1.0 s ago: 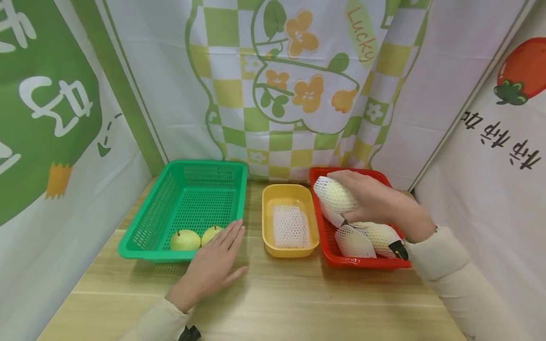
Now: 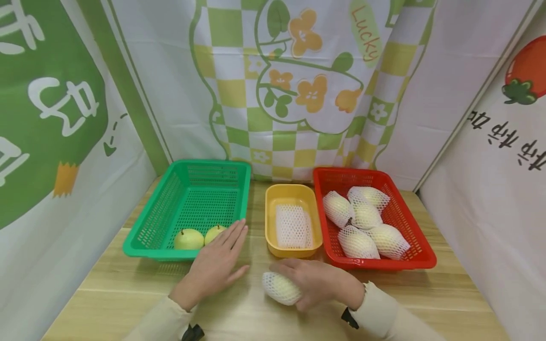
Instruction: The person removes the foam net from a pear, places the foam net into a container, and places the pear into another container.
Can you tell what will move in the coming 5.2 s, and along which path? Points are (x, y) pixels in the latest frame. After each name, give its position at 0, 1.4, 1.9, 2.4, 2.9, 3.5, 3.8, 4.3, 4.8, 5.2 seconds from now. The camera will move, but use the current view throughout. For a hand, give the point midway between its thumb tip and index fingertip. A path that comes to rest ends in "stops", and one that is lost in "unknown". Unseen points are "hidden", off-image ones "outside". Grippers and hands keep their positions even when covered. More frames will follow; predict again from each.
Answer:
yellow-green pear: (283, 288) (297, 281) (296, 282) (281, 287) (272, 289) (256, 285) stops
white foam net: (282, 288) (297, 281) (295, 284) (290, 288) (284, 289) (307, 286) (310, 247) (286, 214) (283, 221) (282, 221)
left hand: (241, 245) (276, 270) (288, 285) (273, 287) (268, 288) (254, 282) stops
right hand: (277, 282) (290, 279) (288, 283) (295, 291) (280, 289) (304, 284) (305, 248) (283, 213) (281, 224) (281, 221)

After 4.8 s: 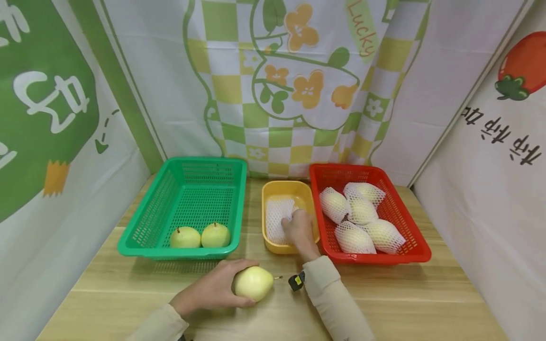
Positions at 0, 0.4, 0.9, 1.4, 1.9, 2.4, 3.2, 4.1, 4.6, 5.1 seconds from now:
yellow-green pear: (253, 283) (254, 283) (255, 283) (255, 284) (255, 284) (254, 288) (245, 289) (176, 210) (175, 221) (174, 223)
left hand: (251, 280) (251, 280) (252, 280) (253, 281) (252, 280) (252, 287) (242, 286) (177, 211) (173, 222) (169, 221)
right hand: (278, 221) (278, 218) (283, 215) (262, 215) (261, 217) (291, 221) (300, 237) stops

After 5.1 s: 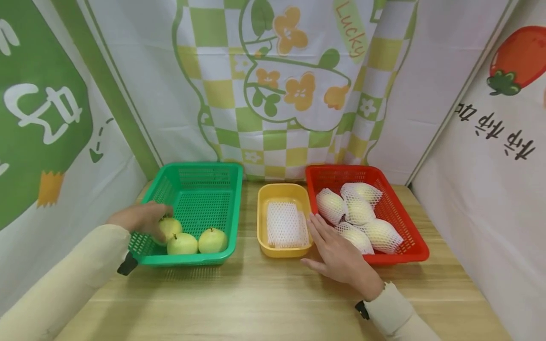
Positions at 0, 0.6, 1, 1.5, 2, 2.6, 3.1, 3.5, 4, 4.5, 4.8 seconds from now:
yellow-green pear: (356, 240) (356, 240) (356, 240) (356, 240) (348, 237) (343, 237) (337, 220) (305, 241) (279, 286) (287, 289) (292, 292)
white foam net: (356, 240) (356, 240) (356, 240) (356, 240) (344, 237) (338, 237) (331, 220) (298, 243) (273, 288) (282, 290) (287, 292)
left hand: (164, 227) (213, 217) (236, 239) stops
right hand: (297, 239) (296, 239) (297, 238) (316, 220) (339, 242) (335, 240) (333, 222) (300, 239) (275, 279) (281, 282) (287, 283)

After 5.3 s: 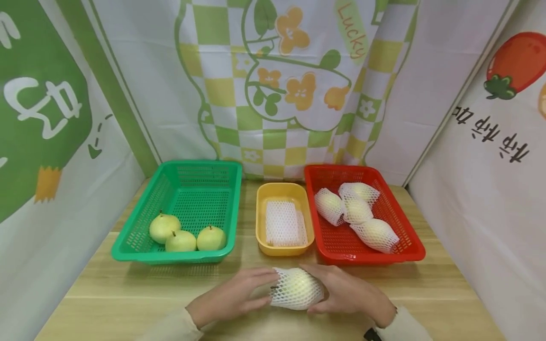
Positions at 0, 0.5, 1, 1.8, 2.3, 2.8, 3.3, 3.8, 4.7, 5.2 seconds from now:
yellow-green pear: (299, 288) (296, 288) (288, 286) (267, 284) (254, 283) stops
white foam net: (295, 288) (294, 287) (290, 286) (281, 285) (297, 283) (295, 234) (277, 208) (276, 221) stops
left hand: (270, 285) (280, 286) (276, 287) (263, 280) (251, 278) stops
right hand: (295, 284) (286, 282) (292, 288) (275, 284) (294, 283) (289, 232) (274, 205) (275, 221) (280, 215) (294, 218)

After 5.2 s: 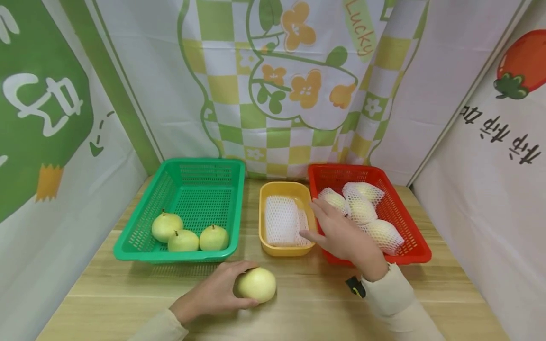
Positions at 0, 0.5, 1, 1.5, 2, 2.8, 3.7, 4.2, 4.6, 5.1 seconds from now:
yellow-green pear: (257, 285) (257, 286) (236, 263) (200, 211) (199, 219) stops
yellow-green pear: (384, 235) (384, 235) (384, 235) (384, 235) (384, 235) (384, 235) (384, 235) (384, 235) (379, 233) (373, 231)
white foam net: (384, 235) (384, 235) (384, 235) (384, 235) (384, 235) (384, 235) (384, 235) (384, 235) (377, 232) (370, 230)
left hand: (253, 280) (253, 281) (231, 261) (195, 214) (197, 220) (201, 206) (229, 243) (232, 244) (235, 244) unknown
right hand: (297, 218) (297, 240) unknown

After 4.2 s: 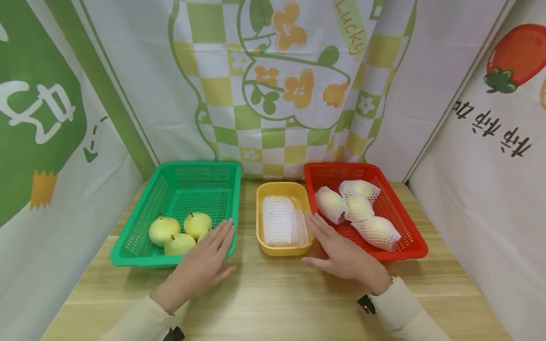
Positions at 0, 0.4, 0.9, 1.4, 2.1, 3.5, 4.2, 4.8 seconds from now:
yellow-green pear: (379, 231) (374, 230) (370, 228) (370, 231) (370, 214) (290, 281) (296, 277) (296, 276)
white foam net: (379, 231) (373, 229) (367, 227) (366, 230) (366, 214) (286, 281) (294, 277) (295, 277)
right hand: (297, 236) (337, 209) (356, 230) (362, 232) (361, 216) (283, 276) (291, 274) (288, 274)

